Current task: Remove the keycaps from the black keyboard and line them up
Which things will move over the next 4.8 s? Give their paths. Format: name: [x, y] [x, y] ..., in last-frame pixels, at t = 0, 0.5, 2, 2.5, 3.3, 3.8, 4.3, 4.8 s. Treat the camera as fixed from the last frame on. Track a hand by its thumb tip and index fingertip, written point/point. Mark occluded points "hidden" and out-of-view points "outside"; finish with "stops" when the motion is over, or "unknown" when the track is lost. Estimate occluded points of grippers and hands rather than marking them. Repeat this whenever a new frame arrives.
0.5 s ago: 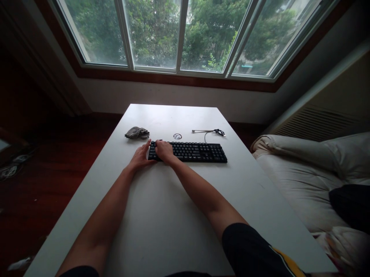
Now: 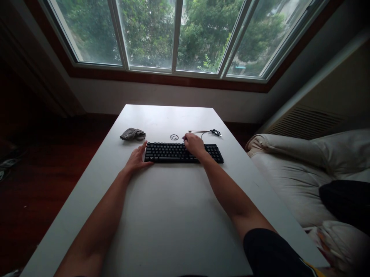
black keyboard: [183, 153] [184, 153] [187, 153] [186, 154] [185, 155] [191, 167] stops
black-handled wire keycap puller: hidden hidden hidden hidden [156, 141] [156, 153] [159, 152] [161, 144]
left hand: [152, 163]/[147, 141] [152, 163]/[147, 141] [148, 152]/[145, 142] [127, 137]/[126, 135] [147, 142]/[147, 144] [148, 151]/[148, 153] [150, 151]/[151, 152] [150, 157]/[153, 150]
right hand: [186, 141]/[184, 140] [164, 142]/[162, 141] unknown

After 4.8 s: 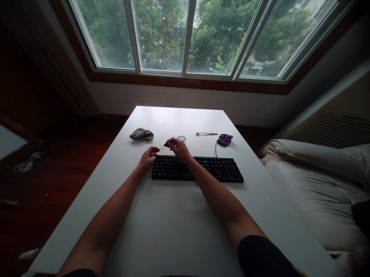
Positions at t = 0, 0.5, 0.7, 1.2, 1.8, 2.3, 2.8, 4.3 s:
black-handled wire keycap puller: [166, 145] [165, 145] [163, 146] [159, 147] [161, 148] [164, 143] [167, 142] [169, 142]
left hand: [156, 157]/[159, 150] [156, 155]/[155, 154] [155, 157]/[156, 156] [156, 157]/[156, 155] [159, 159]/[160, 155] [159, 158]/[160, 155] [162, 149]/[162, 146] [163, 152]/[164, 145]
right hand: [168, 143]/[167, 144] [165, 144]/[165, 145] [163, 144]/[164, 145] [158, 145]/[158, 147] [160, 149]/[160, 150] [164, 143]/[165, 145] [167, 143]/[167, 144] [168, 142]/[169, 145]

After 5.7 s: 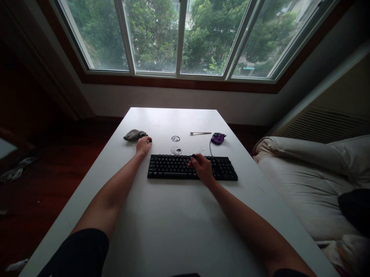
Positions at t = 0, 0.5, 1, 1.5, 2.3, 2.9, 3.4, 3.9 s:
black keyboard: [191, 167] [191, 167] [186, 170] [186, 174] [186, 175] [186, 176] [185, 170] [184, 168]
purple cloth: [218, 138] [218, 138] [218, 138] [220, 142] [215, 125] [209, 130] stops
black-handled wire keycap puller: [194, 157] [242, 153] [228, 158] [225, 151] [218, 129] [231, 163] [224, 153] [225, 146]
left hand: [151, 143]/[152, 141] [149, 141]/[149, 136] [153, 148]/[153, 146] [154, 152]/[156, 151] [153, 152]/[155, 152] [147, 156]/[148, 156] [144, 153]/[146, 155] [145, 153]/[147, 154]
right hand: [192, 157]/[192, 160] [239, 152]/[238, 154] [227, 156]/[223, 156] [222, 149]/[222, 149] [216, 129]/[215, 130] [229, 162]/[227, 164] [221, 151]/[219, 154] [224, 147]/[221, 147]

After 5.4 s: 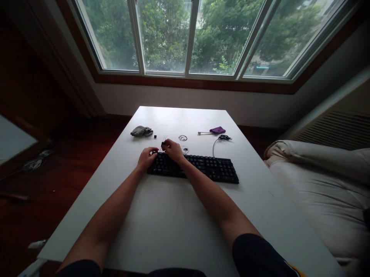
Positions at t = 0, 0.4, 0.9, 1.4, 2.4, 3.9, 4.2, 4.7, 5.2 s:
right hand: [163, 146]/[163, 146] [162, 147]/[161, 146] [162, 148]/[160, 147] [162, 149]/[160, 148] [162, 147]/[161, 147] [162, 144]/[162, 144] [165, 142]/[164, 139] [164, 142]/[163, 139] [169, 134]/[168, 142]

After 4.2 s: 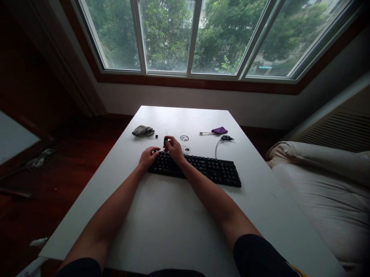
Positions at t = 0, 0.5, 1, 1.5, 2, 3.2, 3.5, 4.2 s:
black-handled wire keycap puller: [166, 142] [165, 143] [169, 145] [167, 146] [163, 146] [165, 149] stops
right hand: [166, 142]/[166, 139] [166, 142]/[165, 140] [171, 134]/[169, 143] [167, 137]/[166, 144] [161, 137]/[163, 145] [164, 146]/[165, 146] [167, 145]/[167, 145] [167, 147]/[164, 146]

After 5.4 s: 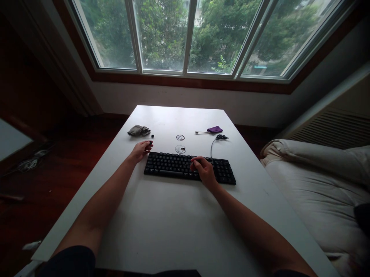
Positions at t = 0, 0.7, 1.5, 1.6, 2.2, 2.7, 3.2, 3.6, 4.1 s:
black-handled wire keycap puller: [195, 162] [191, 168] [191, 167] [191, 167] [191, 167] [190, 163] [184, 148] [173, 145] [175, 138]
black keycap: [151, 143] [158, 134] [158, 137] stops
left hand: [150, 143]/[152, 142] [158, 134]/[159, 134] [158, 136]/[159, 134] [159, 137]/[159, 135] [157, 136]/[158, 134] [157, 143]/[159, 142] [154, 154]/[160, 151] [154, 154]/[160, 149] [155, 150]/[159, 148]
right hand: [194, 160]/[192, 160] [187, 169]/[184, 168] [187, 168]/[185, 167] [187, 168]/[185, 167] [187, 168]/[185, 168] [188, 165]/[187, 161] [184, 151]/[182, 145] [174, 144]/[171, 141] [173, 139]/[173, 137]

